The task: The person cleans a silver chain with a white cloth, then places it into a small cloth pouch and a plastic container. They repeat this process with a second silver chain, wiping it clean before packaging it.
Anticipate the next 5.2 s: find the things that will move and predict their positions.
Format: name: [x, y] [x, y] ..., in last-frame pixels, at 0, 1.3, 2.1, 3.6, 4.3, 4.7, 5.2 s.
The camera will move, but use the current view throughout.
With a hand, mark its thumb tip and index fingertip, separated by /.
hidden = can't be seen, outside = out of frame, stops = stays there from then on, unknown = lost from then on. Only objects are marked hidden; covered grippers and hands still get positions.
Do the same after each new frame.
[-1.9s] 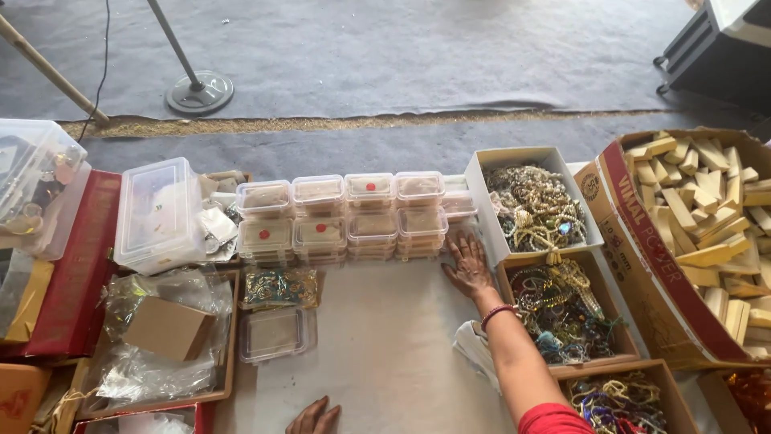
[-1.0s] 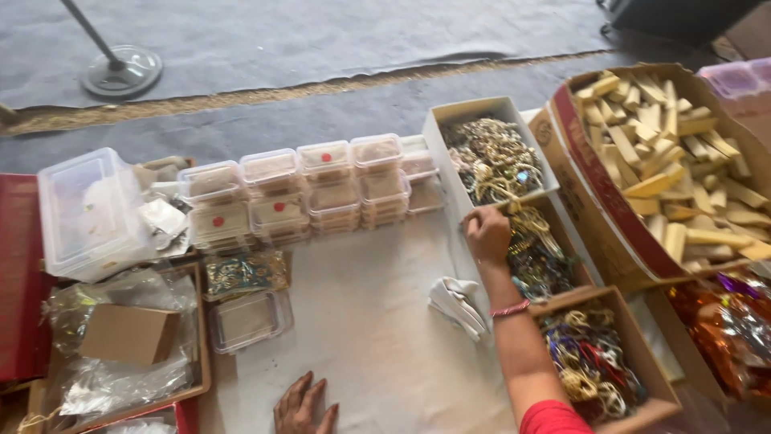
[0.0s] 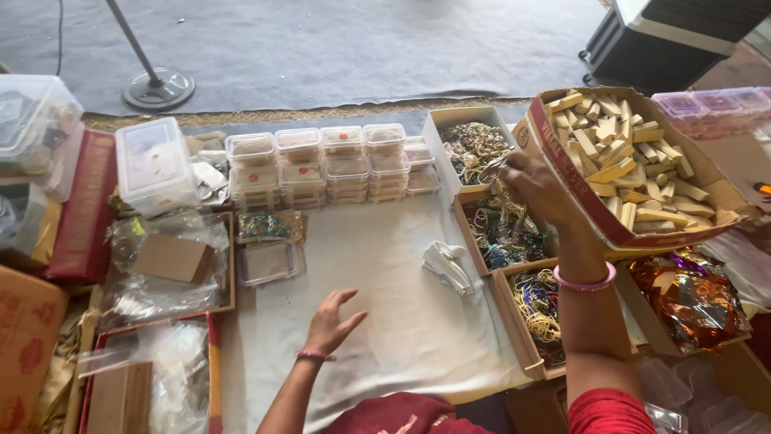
silver chain: [496, 169] [358, 304] [353, 312] [357, 311] stops
white wiping cloth: [448, 266] [448, 266] [365, 306] [406, 298] [435, 279] [435, 254] [384, 293]
left hand: [364, 314]/[354, 292] [285, 329]/[281, 329] [281, 333]/[275, 327] [277, 332]/[274, 329] [278, 332]/[283, 323] [286, 334]/[289, 336] [281, 321]/[275, 343]
right hand: [506, 172]/[501, 175] [440, 290]/[434, 290] [373, 310]/[348, 306] [419, 310]/[405, 303] [439, 287]/[435, 285] [430, 263]/[431, 256] [391, 301]/[384, 290]

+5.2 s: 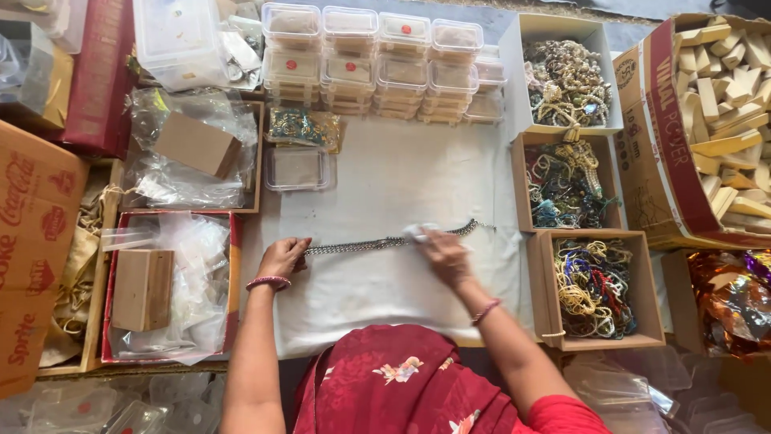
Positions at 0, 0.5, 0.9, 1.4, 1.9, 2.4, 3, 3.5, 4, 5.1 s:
silver chain: [392, 242] [400, 239] [396, 238] [396, 233] [395, 231] [404, 217] [411, 224] [390, 226] [394, 236] [377, 227]
white wiping cloth: [420, 234] [349, 243] [487, 219] [429, 225] [473, 213] [477, 197] [480, 216] [494, 218] stops
left hand: [311, 239]/[302, 259] [321, 248]/[310, 254] [318, 243]/[310, 251] [316, 239]/[307, 247] [317, 242]/[315, 237] [333, 255]/[331, 239] [325, 245]/[327, 240] [355, 253]/[345, 252] [379, 211]/[383, 213] [368, 214]/[378, 218]
right hand: [426, 243]/[422, 231] [351, 258]/[337, 247] [487, 228]/[481, 212] [436, 239]/[433, 232] [469, 230]/[469, 216] [475, 203]/[472, 203] [480, 223]/[469, 213] [401, 243]/[397, 218] [390, 245]/[392, 231] [391, 237]/[381, 233]

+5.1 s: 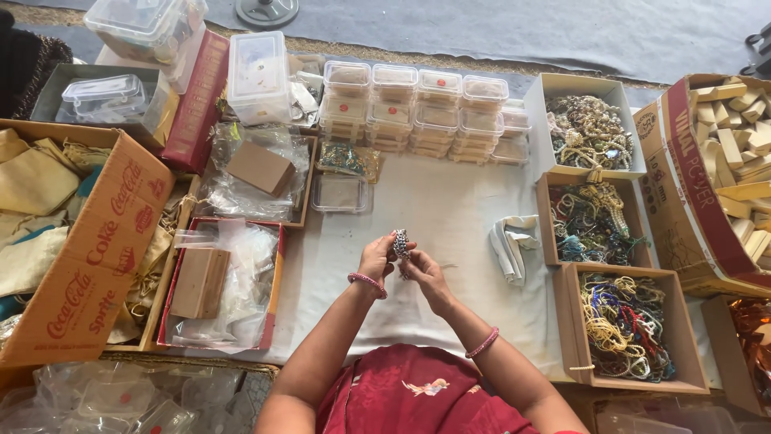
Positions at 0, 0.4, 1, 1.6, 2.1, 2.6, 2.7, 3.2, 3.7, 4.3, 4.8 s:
silver chain: [400, 246] [405, 237] [383, 219] [416, 248] [400, 242] [408, 251] [405, 248] [398, 251] [407, 258] [423, 281] [419, 276]
left hand: [392, 233]/[401, 237] [393, 223]/[402, 228] [389, 222]/[382, 217] [406, 250]/[406, 253] [390, 235]/[403, 247] [405, 240]/[407, 255] [397, 233]/[406, 247] [387, 241]/[394, 250] [410, 274]/[403, 265] [294, 137]/[264, 127] [324, 140]/[316, 137]
right hand: [412, 256]/[404, 253] [417, 251]/[422, 243] [407, 263]/[407, 255] [429, 229]/[415, 221] [406, 255]/[407, 259] [434, 230]/[406, 227] [429, 234]/[400, 233] [421, 243]/[396, 240] [410, 258]/[398, 261] [423, 275]/[411, 280] [420, 272]/[412, 273]

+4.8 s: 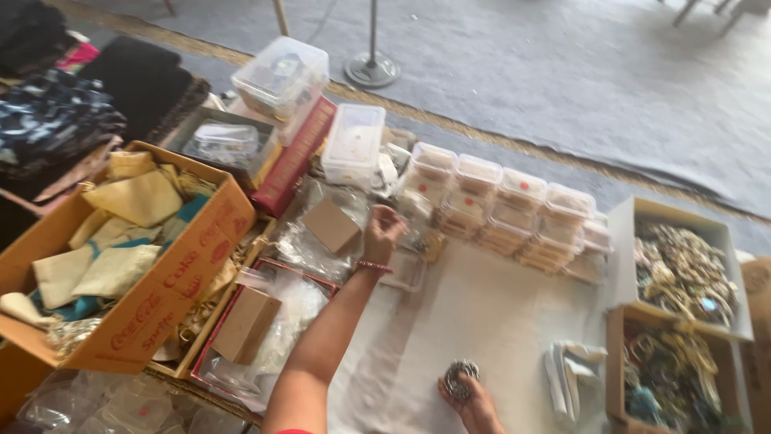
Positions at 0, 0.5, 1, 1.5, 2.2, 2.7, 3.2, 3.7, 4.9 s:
silver chain: [460, 379] [486, 383] [466, 359] [447, 389] [455, 388] [451, 376] [443, 365] [433, 357] [435, 350]
small clear plastic bag: [412, 217] [447, 333] [436, 338] [426, 337] [428, 347] [426, 341] [421, 340] [423, 331] [421, 337]
left hand: [403, 221]/[397, 217] [431, 338]/[424, 312] [433, 360]/[423, 341] [435, 362]/[432, 360] [442, 358]/[441, 356] [446, 367]/[441, 362] [426, 375]/[438, 360] [416, 372]/[419, 353] [430, 345]/[418, 326]
right hand: [462, 376]/[453, 373] [487, 380]/[473, 375] [468, 354]/[459, 352] [449, 385]/[439, 384] [457, 385]/[447, 383] [457, 371]/[455, 373] [442, 383]/[456, 356] [433, 369]/[443, 351] [442, 343]/[444, 341]

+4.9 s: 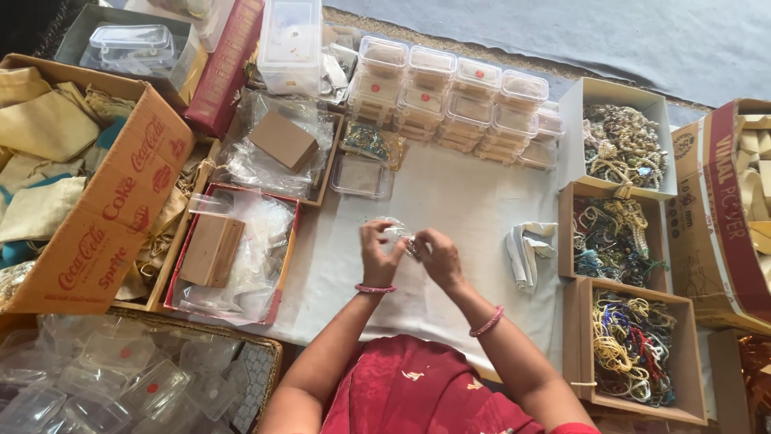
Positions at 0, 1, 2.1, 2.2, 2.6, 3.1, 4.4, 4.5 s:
silver chain: [410, 246] [413, 256] [415, 248] [417, 253] [410, 250] [412, 253] [418, 267] [419, 266]
small clear plastic bag: [395, 236] [417, 243] [437, 236] [434, 240] [410, 248] [411, 252] [418, 265] [419, 265]
left hand: [405, 241]/[392, 226] [412, 258]/[421, 235] [413, 260]/[419, 244] [415, 262]/[413, 235] [420, 255]/[416, 230] [388, 223]/[388, 213] [269, 97]/[254, 103] [280, 104]/[269, 107]
right hand: [415, 239]/[417, 238] [441, 235]/[443, 226] [449, 238]/[457, 209] [447, 236]/[453, 208] [417, 263]/[407, 249] [416, 264]/[417, 240] [432, 262]/[419, 258] [433, 261]/[419, 257]

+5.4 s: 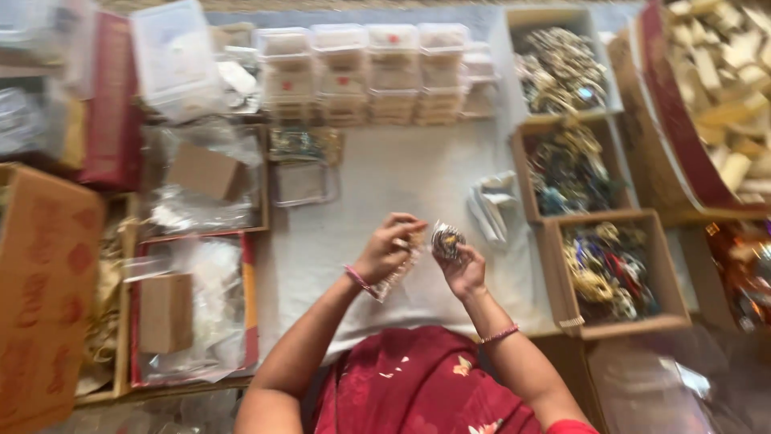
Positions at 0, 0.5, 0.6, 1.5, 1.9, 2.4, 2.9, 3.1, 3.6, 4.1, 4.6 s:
silver chain: [447, 241] [418, 257] [411, 268] [428, 268] [424, 261] [410, 272] [394, 261] [396, 255] [369, 250] [359, 231] [349, 204]
small clear plastic bag: [446, 239] [412, 256] [407, 267] [420, 266] [419, 260] [410, 269] [395, 257] [396, 252] hidden hidden hidden
gold patterned cloth pouch: [400, 265] [371, 252] [360, 257] [343, 229] [369, 231] [369, 234] [358, 229] [361, 231] [359, 232] [355, 229] [363, 224]
left hand: [403, 250]/[424, 226] [351, 229]/[361, 210] [344, 230]/[355, 208] [371, 256]/[370, 252] [389, 267]/[392, 253] [378, 259]/[377, 251] [376, 270]/[380, 241] [381, 279]/[392, 250] [381, 282]/[382, 256] [373, 281]/[375, 255] [367, 275]/[366, 254]
right hand: [460, 245]/[449, 235] [423, 261]/[414, 250] [412, 269]/[405, 261] [432, 266]/[419, 259] [432, 263]/[421, 250] [420, 270]/[410, 257] [398, 263]/[397, 258] [395, 255]/[391, 249] [395, 283]/[386, 267] [383, 265]/[379, 263] [383, 276]/[373, 266]

